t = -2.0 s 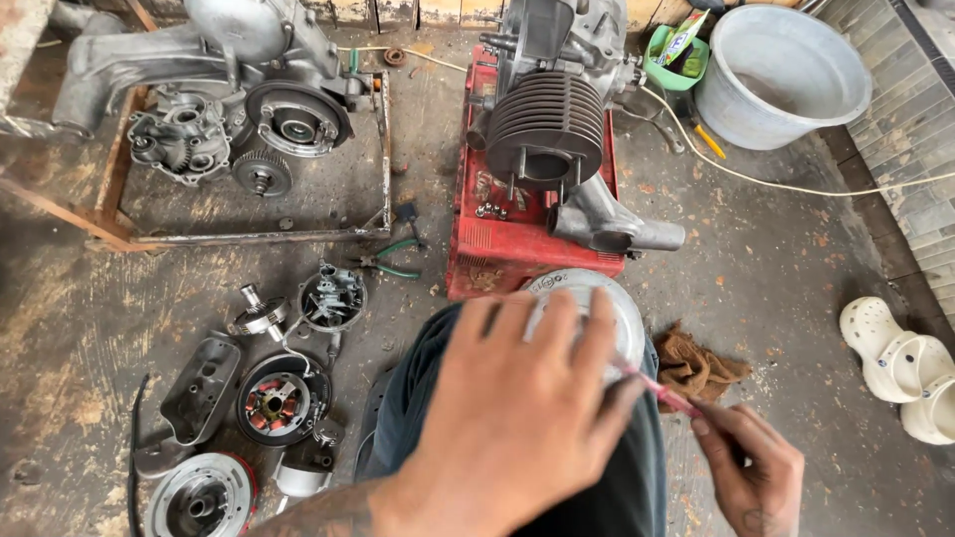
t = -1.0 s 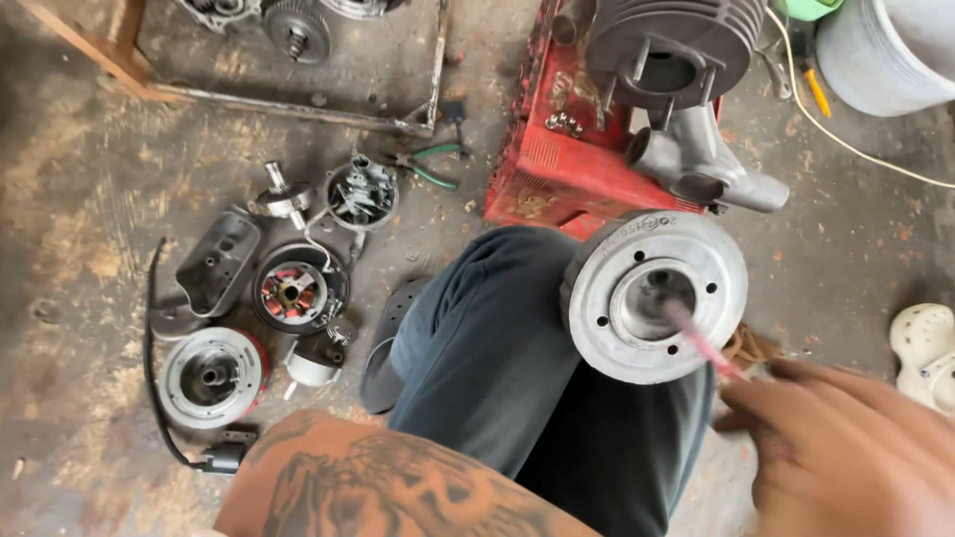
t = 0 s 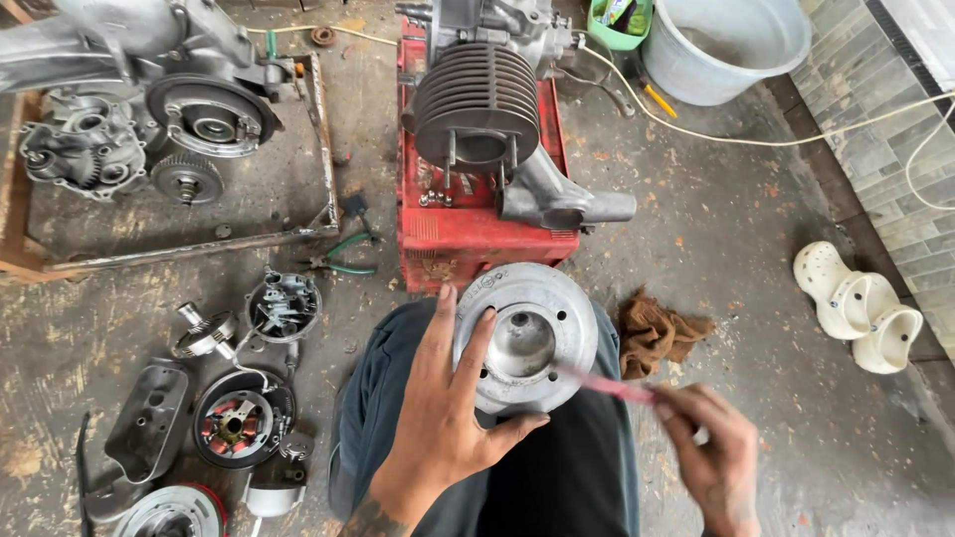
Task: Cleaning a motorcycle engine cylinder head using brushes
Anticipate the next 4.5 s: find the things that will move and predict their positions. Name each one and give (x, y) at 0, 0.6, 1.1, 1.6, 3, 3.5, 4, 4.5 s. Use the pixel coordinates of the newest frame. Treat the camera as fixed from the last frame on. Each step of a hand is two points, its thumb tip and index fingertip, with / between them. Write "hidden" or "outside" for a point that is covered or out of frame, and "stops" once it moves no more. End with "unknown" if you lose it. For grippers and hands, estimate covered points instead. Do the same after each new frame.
round silver cylinder head: (525, 337) (523, 336) (525, 336) (526, 335) (520, 338) (506, 332) stops
pink toothbrush: (615, 386) (644, 369) (638, 378) (631, 393) (596, 396) (526, 371) (532, 347) (573, 300)
left hand: (546, 415)/(488, 315) (546, 415)/(475, 315) (546, 414)/(472, 317) (548, 415)/(476, 317) (543, 417)/(464, 319) (534, 423)/(437, 306) (522, 416)/(432, 313) (526, 414)/(447, 329)
right hand: (655, 411)/(650, 389) (685, 390)/(687, 368) (683, 397)/(682, 378) (675, 410)/(677, 388) (646, 409)/(647, 388) (580, 387)/(584, 365) (585, 371)/(597, 354) (615, 341)/(631, 336)

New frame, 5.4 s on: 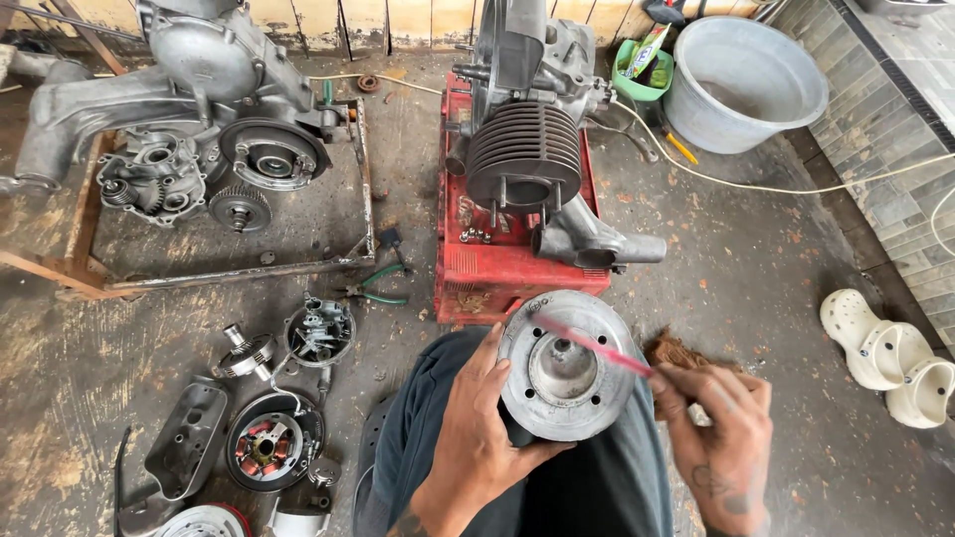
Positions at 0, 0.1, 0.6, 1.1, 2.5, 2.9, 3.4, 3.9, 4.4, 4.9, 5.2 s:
pink toothbrush: (600, 348) (623, 334) (615, 332) (586, 372) (586, 432) (680, 394) (563, 380) (689, 401) (572, 356) (687, 416) (660, 335)
left hand: (574, 437)/(511, 365) (573, 439)/(523, 360) (572, 442)/(528, 363) (575, 441)/(504, 359) (578, 444)/(509, 334) (579, 442)/(506, 334) (576, 438)/(501, 338) (583, 440)/(515, 335) (571, 436)/(496, 348) (576, 437)/(505, 333) (575, 437)/(512, 329)
right hand: (646, 386)/(658, 372) (667, 375)/(678, 365) (654, 373)/(666, 363) (640, 395)/(644, 383) (636, 464)/(644, 453) (725, 439)/(731, 434) (612, 411)/(617, 398) (737, 444)/(744, 433) (620, 391)/(624, 379) (735, 449)/(738, 438) (704, 371)/(709, 366)

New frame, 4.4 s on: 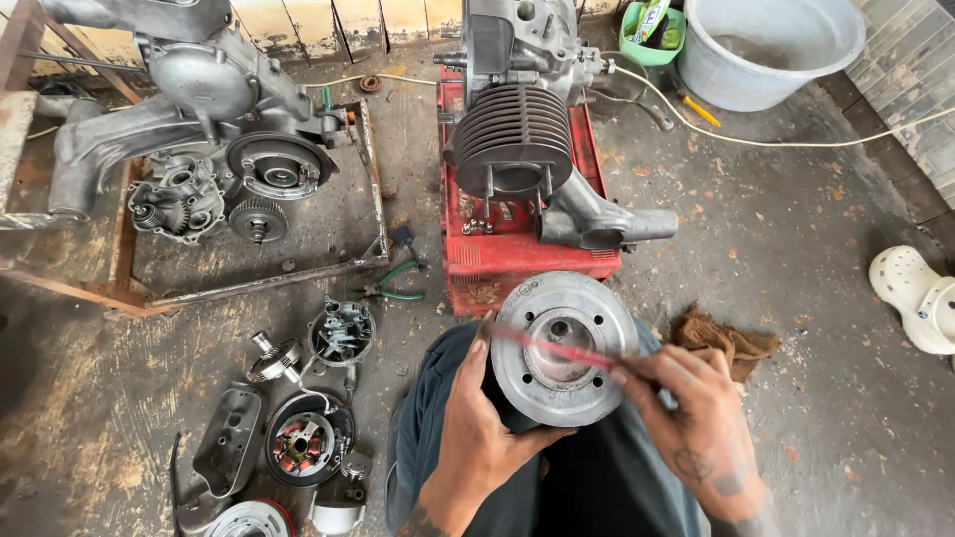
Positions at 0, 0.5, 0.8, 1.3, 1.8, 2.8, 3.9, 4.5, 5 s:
pink toothbrush: (564, 349) (704, 397) (662, 316) (571, 337) (683, 413) (637, 294) (587, 329) (584, 326) (593, 326)
left hand: (569, 431)/(482, 348) (572, 433)/(488, 332) (569, 434)/(495, 328) (570, 437)/(491, 329) (565, 433)/(497, 336) (567, 433)/(492, 339) stops
right hand: (615, 382)/(619, 368) (758, 430)/(761, 417) (712, 351)/(718, 345) (626, 375)/(634, 360) (741, 439)/(741, 427) (688, 339)/(700, 331) (632, 372)/(641, 362) (630, 376)/(636, 354) (640, 379)/(647, 359)

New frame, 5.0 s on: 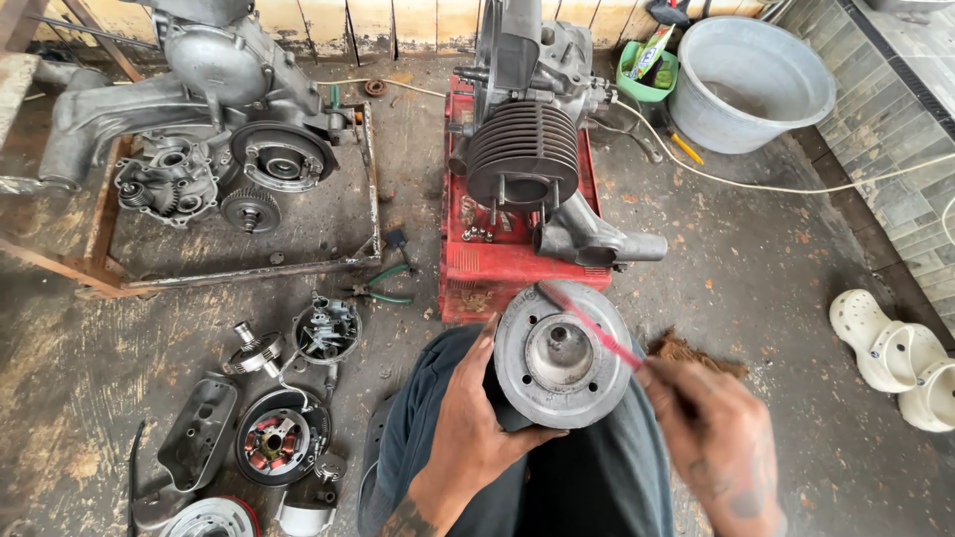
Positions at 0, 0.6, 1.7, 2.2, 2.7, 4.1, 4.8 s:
pink toothbrush: (600, 331) (557, 367) (660, 439) (659, 366) (596, 329) (666, 382) (568, 364)
left hand: (564, 432)/(498, 331) (561, 430)/(495, 338) (563, 427)/(509, 324) (563, 432)/(499, 339) (560, 433)/(503, 354) (566, 441)/(513, 339) (561, 435)/(499, 347)
right hand: (642, 384)/(649, 366) (611, 415)/(611, 394) (713, 483)/(712, 460) (702, 419)/(707, 410) (635, 381)/(644, 370) (710, 444)/(713, 432) (618, 414)/(623, 390)

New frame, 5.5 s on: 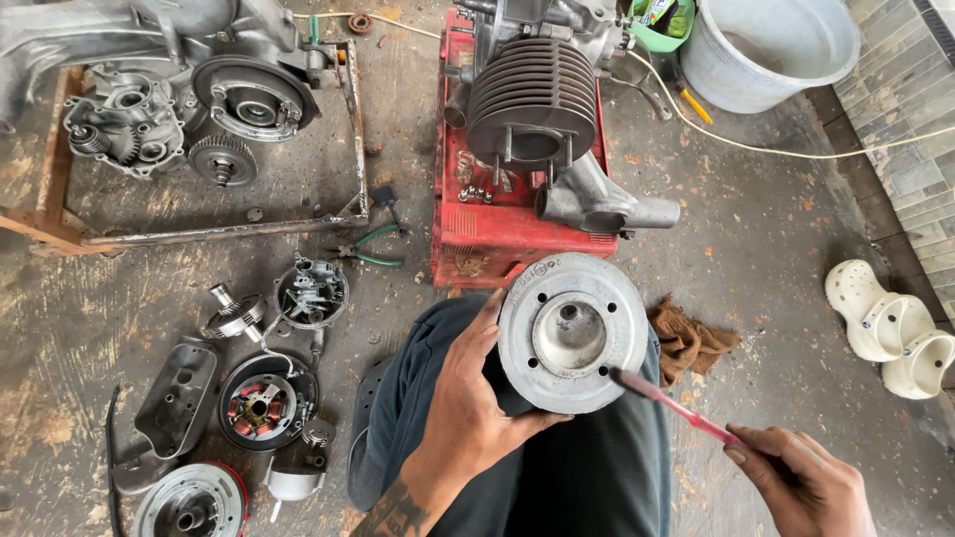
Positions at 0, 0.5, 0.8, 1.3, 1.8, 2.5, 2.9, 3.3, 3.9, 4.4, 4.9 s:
pink toothbrush: (682, 410) (672, 322) (628, 302) (571, 336) (628, 430) (677, 339) (604, 306) (574, 355) (702, 399) (649, 305) (573, 404)
left hand: (572, 414)/(523, 312) (568, 413)/(503, 321) (568, 414)/(509, 314) (564, 412)/(501, 317) (565, 413)/(519, 313) (565, 418)/(509, 326) (563, 413)/(504, 324) (566, 410)/(503, 323) (567, 409)/(516, 318) (572, 410)/(511, 324) (573, 414)/(517, 319)
right hand: (732, 460)/(735, 441) (709, 381)/(714, 367) (667, 361)/(673, 347) (616, 393)/(622, 369) (681, 481)/(677, 451) (713, 401)/(719, 389) (642, 370)/(651, 350) (627, 414)/(629, 390) (748, 454)/(747, 439) (683, 368)/(693, 351) (632, 453)/(628, 423)

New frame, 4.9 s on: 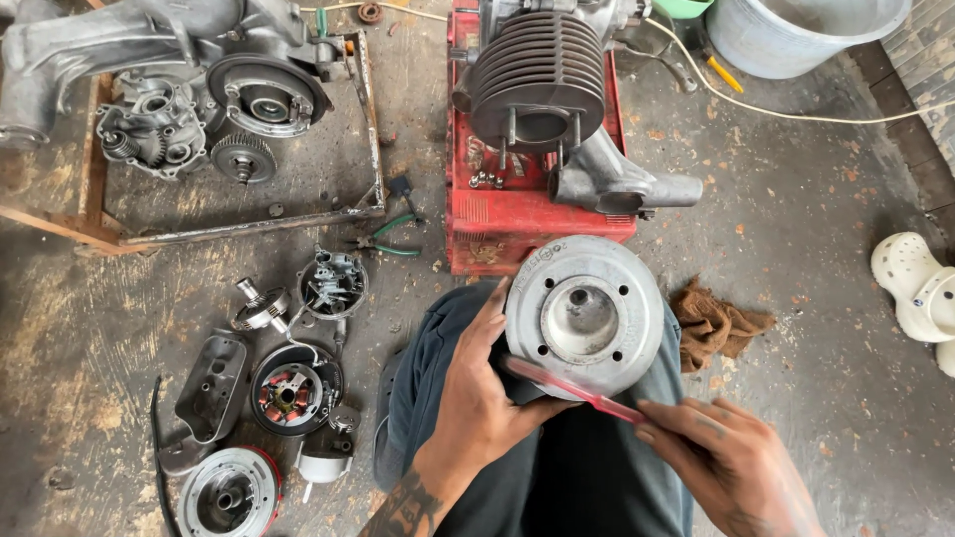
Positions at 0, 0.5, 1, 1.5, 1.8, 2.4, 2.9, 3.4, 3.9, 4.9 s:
pink toothbrush: (582, 392) (708, 388) (618, 286) (576, 338) (575, 316) (611, 286) (592, 310) (576, 321) (606, 288) (680, 313)
left hand: (579, 403)/(518, 308) (575, 400)/(522, 309) (579, 399)/(511, 296) (566, 396)/(491, 307) (568, 396)/(499, 301) (572, 399)/(506, 306) (573, 398)/(504, 314) stops
right hand: (644, 441)/(640, 411) (765, 448)/(769, 425) (660, 351)/(669, 329) (632, 389)/(636, 361) (635, 371)/(638, 349) (652, 353)/(659, 328) (648, 365)/(655, 342) (625, 375)/(628, 353) (655, 345)/(663, 317) (723, 373)/(733, 359)

